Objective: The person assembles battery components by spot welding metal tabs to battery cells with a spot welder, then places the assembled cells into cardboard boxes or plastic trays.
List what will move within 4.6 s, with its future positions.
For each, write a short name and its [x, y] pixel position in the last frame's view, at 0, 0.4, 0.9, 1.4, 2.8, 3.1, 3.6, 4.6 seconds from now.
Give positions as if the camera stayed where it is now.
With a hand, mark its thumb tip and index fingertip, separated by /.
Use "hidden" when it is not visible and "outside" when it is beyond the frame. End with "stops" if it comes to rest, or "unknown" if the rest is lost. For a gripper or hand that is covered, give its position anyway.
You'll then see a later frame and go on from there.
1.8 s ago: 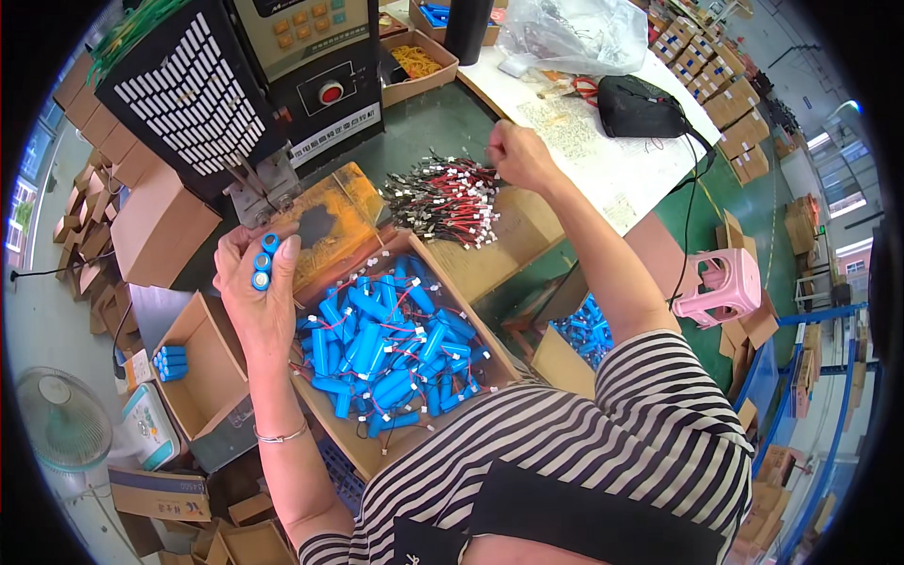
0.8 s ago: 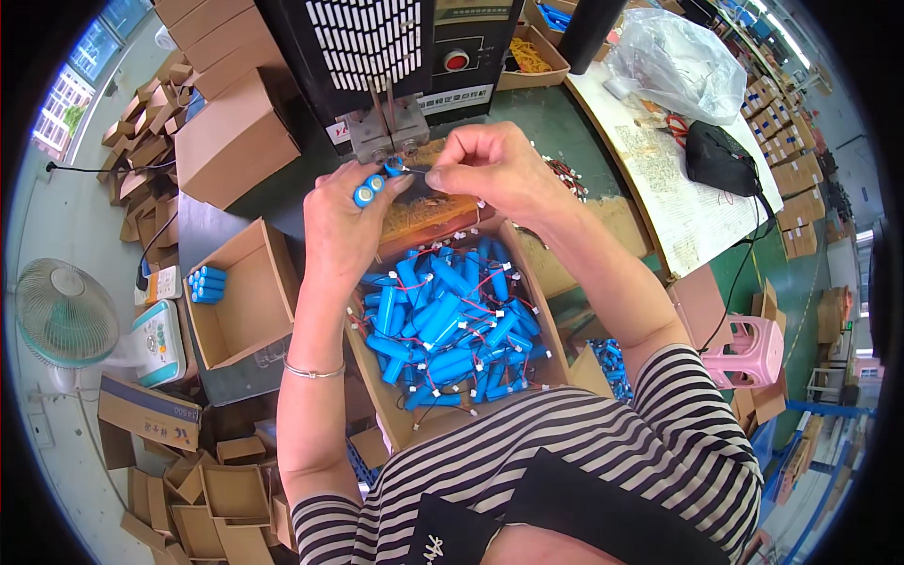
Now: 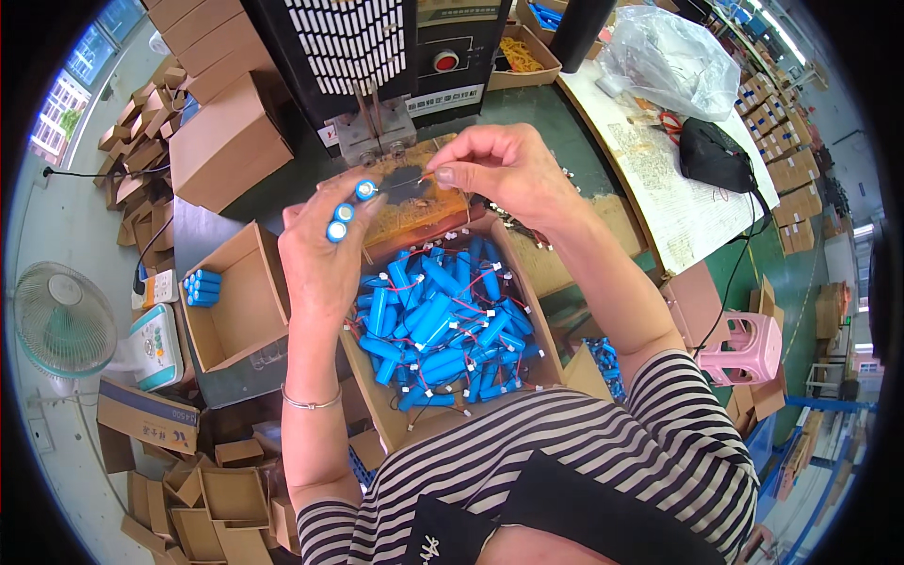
blue battery cell: [366, 191] [326, 186] [376, 177] [388, 168] [387, 168] [387, 178] hidden hidden
blue battery cell: [345, 213] [289, 223] [355, 195] [366, 179] [361, 178] [359, 192] [341, 198] [374, 185]
blue battery cell: [336, 230] [290, 243] [349, 213] [359, 194] [355, 196] [349, 210] [334, 216] [346, 217]
red and black connector wire: [418, 179] [410, 201] [402, 177] [405, 165] [405, 163] [408, 170] hidden hidden
red and black connector wire: hidden hidden hidden hidden hidden hidden [563, 174] [517, 163]
left hand: [379, 205]/[366, 186] [336, 195]/[325, 194] [383, 197]/[366, 173] [389, 181]/[377, 173] [388, 183]/[372, 165] [390, 200]/[379, 182] [377, 187]/[371, 186] [384, 199]/[374, 179]
right hand: [440, 174]/[432, 168] [431, 204]/[433, 195] [414, 178]/[418, 189] [413, 158]/[416, 167] [411, 157]/[418, 171] [432, 147]/[424, 168] [568, 184]/[573, 183] [526, 167]/[534, 169]

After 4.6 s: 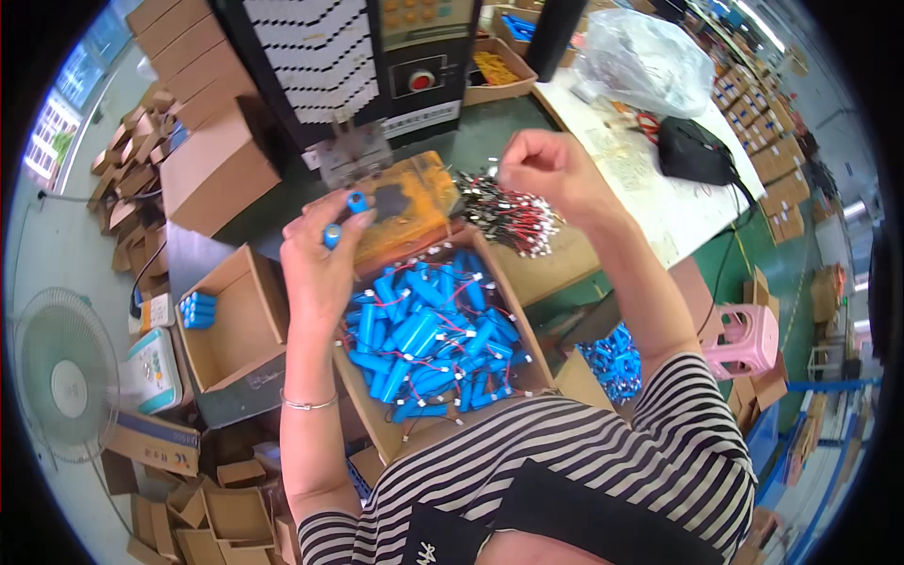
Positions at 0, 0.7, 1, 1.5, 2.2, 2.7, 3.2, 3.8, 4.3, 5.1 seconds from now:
blue battery cell: [357, 203] [367, 186] [368, 185] [367, 184] [354, 206] [322, 208] [355, 208] [364, 201] [368, 187] [364, 188]
blue battery cell: [332, 236] [340, 212] [340, 214] [339, 209] [329, 242] [285, 253] [334, 247] [343, 232] [344, 215] [340, 212]
red and black connector wire: [493, 174] [423, 200] [421, 190] [416, 182] [416, 189] [402, 189] [393, 192] [387, 194] [386, 182] [383, 184]
left hand: [368, 217]/[357, 198] [373, 200]/[351, 188] [376, 202]/[352, 195] [376, 197]/[352, 191] [358, 222]/[349, 196] [329, 217]/[306, 199] [367, 223]/[356, 205] [372, 216]/[363, 197] [371, 202]/[361, 190] [368, 202]/[354, 185]
right hand: [502, 177]/[510, 179] [424, 186]/[434, 188] [434, 179]/[444, 183] [419, 166]/[433, 173] [443, 183]/[451, 179] [424, 193]/[427, 187] [410, 198]/[414, 192] [395, 187]/[406, 167] [389, 179]/[408, 158] [395, 169]/[406, 150]

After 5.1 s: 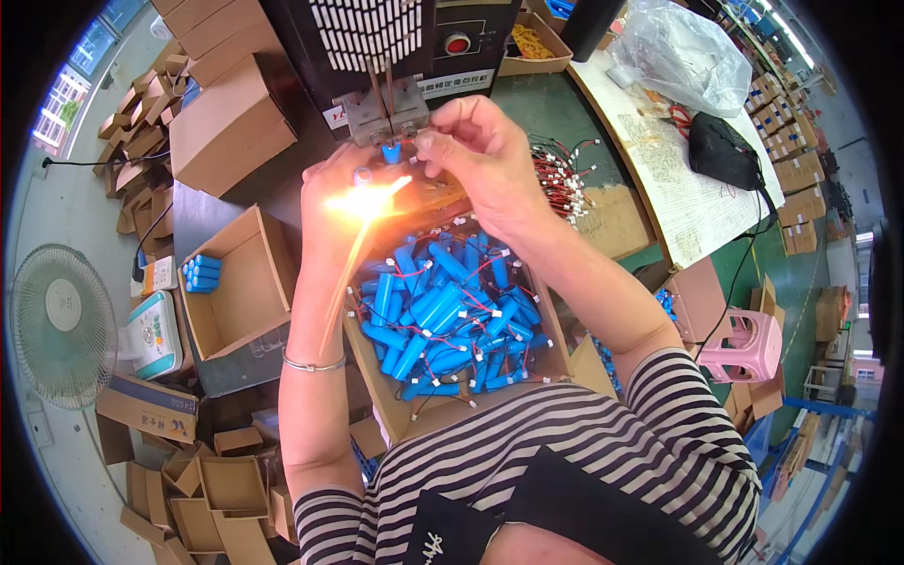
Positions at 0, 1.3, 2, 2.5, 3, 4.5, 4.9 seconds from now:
blue battery cell: [363, 177] [340, 190] [376, 166] [392, 154] [399, 153] [347, 174] [342, 181]
red and black connector wire: hidden [579, 171] [464, 157] [439, 152] [451, 141] [446, 139] [437, 163]
left hand: [395, 168]/[381, 149] [354, 163]/[347, 165] [385, 178]/[375, 160] [399, 168]/[383, 156] [399, 166]/[382, 167] [357, 179]/[329, 153] [356, 184]/[326, 160]
right hand: [428, 135]/[441, 117] [587, 148]/[590, 143] [482, 162]/[484, 162] [449, 155]/[454, 156] [456, 153]/[459, 155] [457, 167]/[453, 158] [455, 169]/[452, 162]

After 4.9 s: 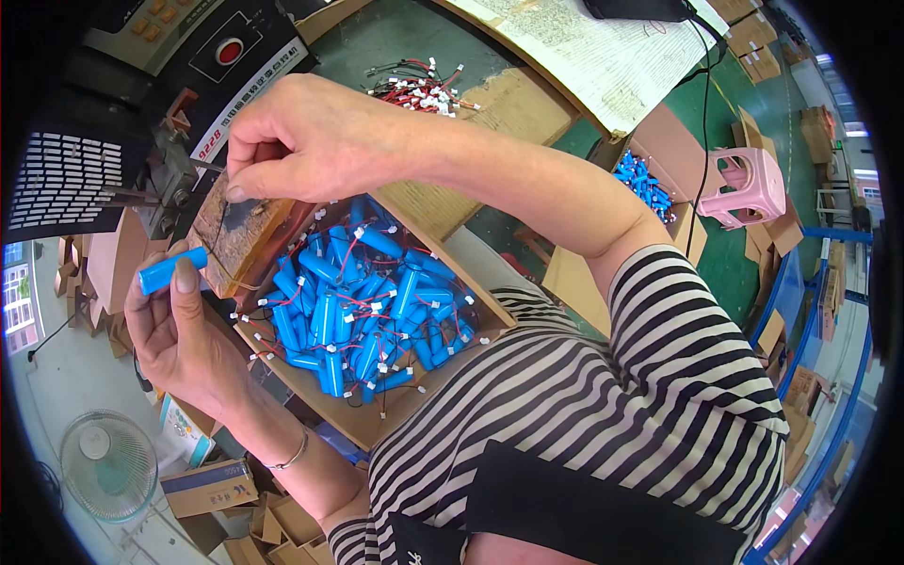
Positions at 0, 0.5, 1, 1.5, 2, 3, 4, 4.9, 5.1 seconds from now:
blue battery cell: [172, 270] [182, 254] [204, 229] [198, 233] [195, 245] [195, 277] [190, 235] [214, 206] [223, 209]
red and black connector wire: [226, 198] [217, 199] [254, 186] [248, 181] [255, 202] [245, 219] [249, 171] [231, 177] [248, 189]
left hand: [179, 268]/[155, 261] [190, 256]/[172, 242] [220, 233]/[205, 222] [214, 234]/[200, 224] [212, 247]/[197, 234] [211, 282]/[186, 267] [209, 245]/[197, 231] [232, 218]/[214, 204] [238, 222]/[222, 208]
right hand: [240, 193]/[247, 180] [231, 186]/[234, 179] [259, 173]/[266, 169] [250, 174]/[261, 170] [250, 180]/[243, 182] [256, 187]/[241, 195] [266, 162]/[258, 156] [251, 172]/[248, 166] [258, 178]/[256, 175]

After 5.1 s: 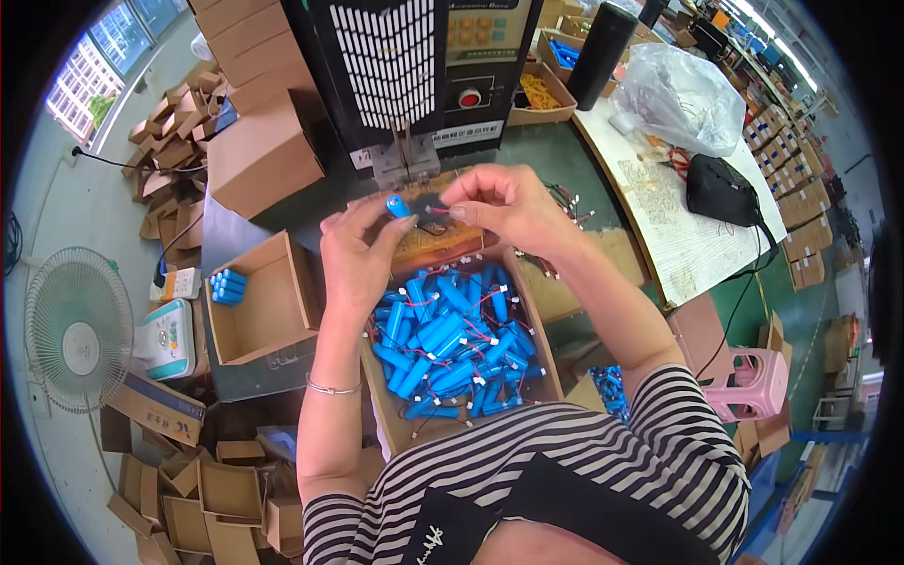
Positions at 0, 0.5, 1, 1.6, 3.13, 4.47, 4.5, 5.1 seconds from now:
bunch of blue battery cells: [227, 287] [227, 287] [227, 287] [227, 287] [238, 262] [247, 410] [262, 425] [470, 441]
left hand: [404, 226]/[396, 206] [416, 215]/[406, 204] [417, 210]/[407, 204] [329, 322]/[322, 301] [261, 328]/[250, 341] [177, 498]/[144, 536] [202, 476]/[137, 505] [496, 430]/[501, 411]
right hand: [454, 210]/[450, 206] [446, 207]/[454, 194] [442, 203]/[451, 190] [453, 270]/[442, 253] [239, 260]/[233, 243] [216, 358]/[238, 388] [232, 373]/[253, 405] [430, 379]/[466, 406]

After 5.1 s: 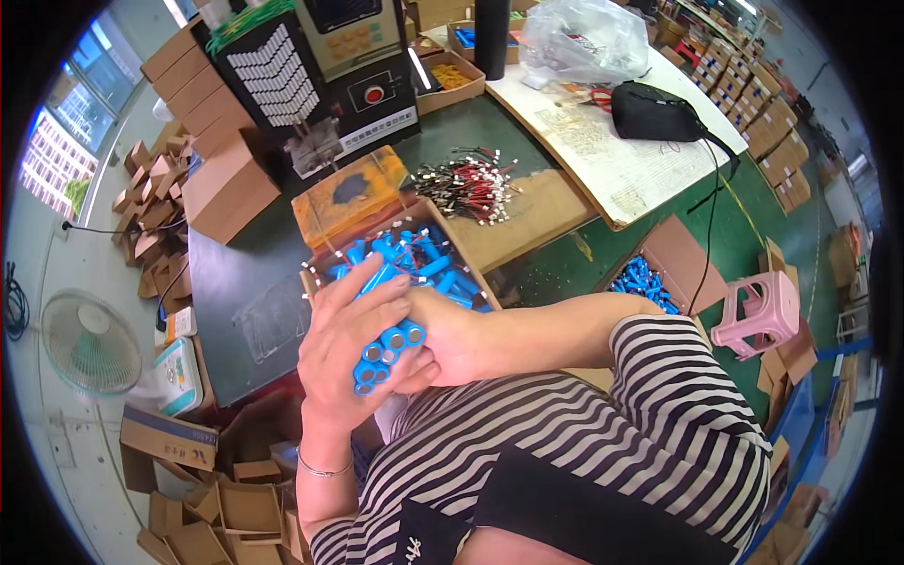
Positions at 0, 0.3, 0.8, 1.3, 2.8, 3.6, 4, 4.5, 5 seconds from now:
bunch of blue battery cells: [387, 346] [337, 285] [292, 207] [313, 191] [309, 180] [201, 426] [203, 416] [192, 392] [192, 389]
left hand: [419, 340]/[402, 306] [360, 268]/[343, 246] [333, 197]/[312, 188] [351, 192]/[332, 183] [342, 184]/[318, 175] [207, 413]/[205, 414] [203, 402]/[203, 400] [197, 397]/[190, 389] [193, 396]/[187, 381]
right hand: [357, 308]/[387, 323] [366, 252]/[370, 280] [520, 163]/[512, 156] [530, 143]/[530, 142] [373, 162]/[376, 158] [421, 136]/[420, 137] [455, 124]/[453, 126] [475, 121]/[471, 119] [476, 121]/[475, 119]

